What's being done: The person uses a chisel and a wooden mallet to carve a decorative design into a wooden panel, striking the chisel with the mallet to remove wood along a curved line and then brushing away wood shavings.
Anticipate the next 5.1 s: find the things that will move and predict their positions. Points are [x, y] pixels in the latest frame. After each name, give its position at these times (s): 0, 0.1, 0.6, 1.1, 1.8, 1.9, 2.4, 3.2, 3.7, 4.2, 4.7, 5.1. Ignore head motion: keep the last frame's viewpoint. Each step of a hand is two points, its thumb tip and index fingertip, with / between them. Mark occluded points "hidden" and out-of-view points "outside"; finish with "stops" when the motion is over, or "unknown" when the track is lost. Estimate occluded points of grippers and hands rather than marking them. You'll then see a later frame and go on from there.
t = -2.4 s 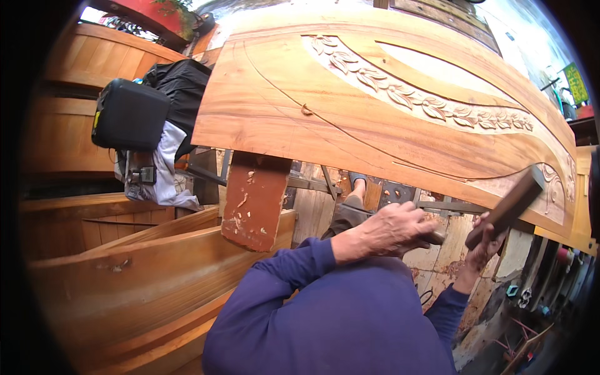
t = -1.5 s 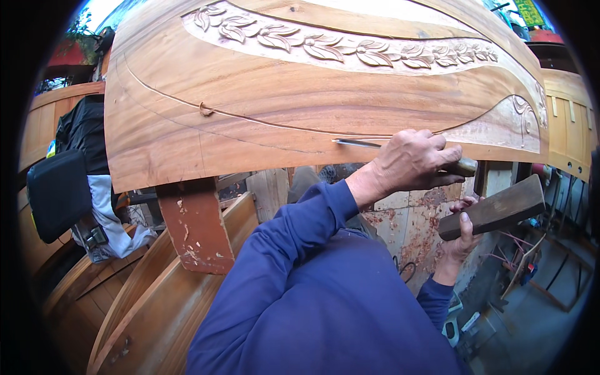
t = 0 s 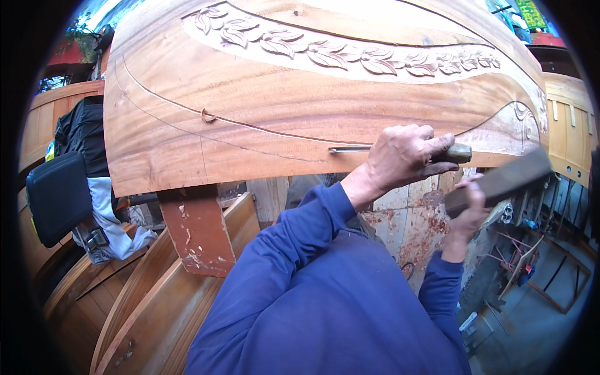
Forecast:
wooden-handled chisel: [412, 151] [410, 149] [407, 150] [404, 155] [396, 154] [396, 154] [390, 155] [380, 155] [379, 155] [366, 150] [361, 152] [356, 151]
dark wooden block mallet: [500, 182] [473, 158] [493, 173] [497, 192] [501, 189] [463, 162] [473, 163] [488, 173] [485, 191] [447, 152] [488, 168] [491, 170]
left hand: [450, 170]/[449, 137] [446, 172]/[447, 139] [447, 171]/[445, 136] [443, 180]/[442, 146] [437, 177]/[435, 142] [437, 173]/[434, 139] [430, 175]/[430, 140] [423, 177]/[420, 141] [419, 180]/[415, 144] [408, 172]/[403, 134] [404, 172]/[399, 135] [401, 171]/[394, 134]
right hand: [468, 184]/[475, 176] [446, 189]/[461, 176] [466, 186]/[474, 178] [470, 190]/[476, 181] [481, 186]/[481, 181] [429, 190]/[443, 178] [442, 189]/[458, 178] [456, 185]/[466, 176] [450, 188]/[462, 179] [417, 186]/[442, 168] [454, 177]/[461, 172] [459, 174]/[466, 165]

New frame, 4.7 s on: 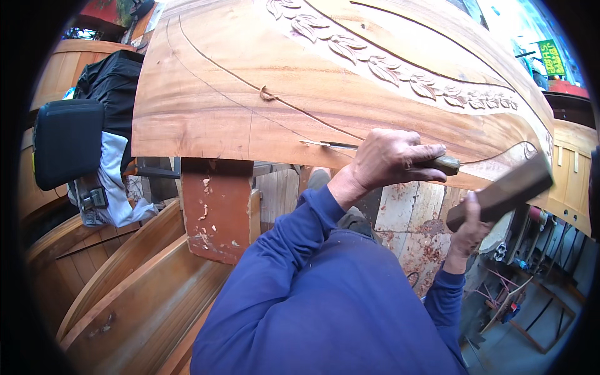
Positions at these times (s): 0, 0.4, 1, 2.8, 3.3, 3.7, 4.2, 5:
wooden-handled chisel: [405, 157] [402, 156] [397, 154] [378, 146] [374, 147] [370, 145] [367, 144] [363, 145]
dark wooden block mallet: [502, 192] [504, 193] [465, 166] [445, 156] [475, 167] [481, 168] [479, 181] [485, 187]
left hand: [439, 181]/[439, 149] [438, 179]/[436, 147] [433, 176]/[430, 144] [418, 167]/[411, 135] [413, 168]/[406, 136] [409, 165]/[401, 133] [407, 164]/[398, 129] [399, 165]/[390, 131]
right hand: [472, 196]/[478, 194] [478, 194]/[483, 187] [435, 196]/[455, 179] [415, 190]/[439, 171] [438, 187]/[451, 176] [446, 182]/[459, 170] [440, 179]/[455, 169] [436, 185]/[455, 172]

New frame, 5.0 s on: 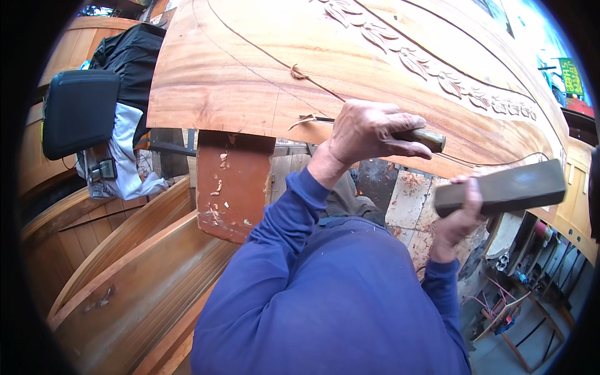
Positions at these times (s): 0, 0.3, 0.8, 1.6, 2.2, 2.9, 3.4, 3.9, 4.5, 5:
wooden-handled chisel: [390, 132] [381, 130] [375, 125] [365, 125] [359, 122] [228, 84] [223, 77] [220, 83] [230, 91] [247, 99]
dark wooden block mallet: [502, 189] [503, 175] [448, 141] [435, 139] [455, 144] [485, 131] [490, 139] [489, 139] [489, 137] [492, 143]
left hand: [424, 156]/[417, 122] [419, 151]/[412, 119] [416, 147]/[408, 115] [401, 146]/[392, 113] [396, 143]/[386, 110] [242, 71]/[224, 67] [236, 69]/[215, 62] [234, 72]/[216, 75] [251, 77]/[232, 71] [272, 93]/[255, 78]
right hand: [455, 181]/[473, 171] [469, 172]/[471, 168] [425, 177]/[456, 158] [404, 176]/[436, 149] [412, 169]/[436, 152] [469, 137]/[464, 129] [474, 141]/[469, 133] [472, 143]/[470, 134] [476, 141]/[471, 132] [483, 143]/[477, 135]

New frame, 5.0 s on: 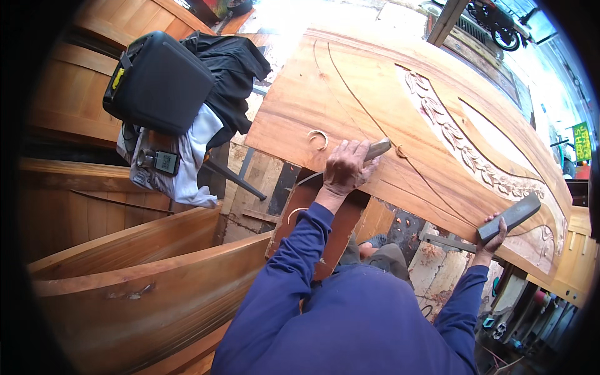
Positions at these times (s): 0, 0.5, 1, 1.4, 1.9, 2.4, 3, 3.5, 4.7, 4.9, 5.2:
wooden-handled chisel: [354, 157] [352, 153] [399, 114] [413, 103] [410, 100] [410, 102] [406, 102] [405, 105] [408, 111] stops
dark wooden block mallet: [509, 218] [510, 217] [510, 214] [513, 202] [516, 195] [538, 124] [430, 73] [436, 68] [464, 63] [435, 69] [489, 78]
left hand: [375, 159]/[366, 143] [374, 149]/[363, 140] [405, 90]/[407, 98] [421, 77]/[420, 85] [415, 74]/[416, 83] [420, 82]/[416, 86] [420, 85]/[417, 89] [421, 87]/[416, 90] [426, 99]/[420, 97] stops
right hand: [503, 219]/[499, 213] [502, 220]/[498, 214] [497, 220]/[498, 212] [488, 218]/[506, 203] [488, 212]/[506, 196] [533, 117]/[532, 107] [447, 102]/[443, 78] [456, 95]/[450, 66] [461, 84]/[463, 60] [449, 100]/[446, 71] [478, 72]/[479, 66]

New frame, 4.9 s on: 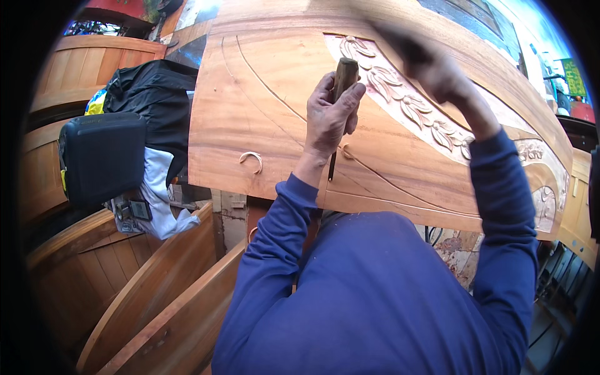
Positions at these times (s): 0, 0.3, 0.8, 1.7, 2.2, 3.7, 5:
wooden-handled chisel: [340, 109] [346, 110] [343, 121] [264, 182] [291, 198] [277, 198] [290, 195]
dark wooden block mallet: [380, 30] [464, 33] [364, 67] [428, 90] [452, 164] [463, 156] [464, 150]
left hand: [362, 89]/[358, 81] [368, 88]/[364, 81] [366, 103]/[361, 92] [257, 161]/[274, 142] [308, 199]/[275, 171] [295, 194]/[257, 179] [304, 194]/[263, 178]
right hand: [407, 69]/[396, 29] [445, 25]/[447, 14] [403, 100]/[384, 59] [433, 136]/[441, 91] [454, 196]/[476, 168] [464, 178]/[480, 168] [465, 176]/[486, 167]

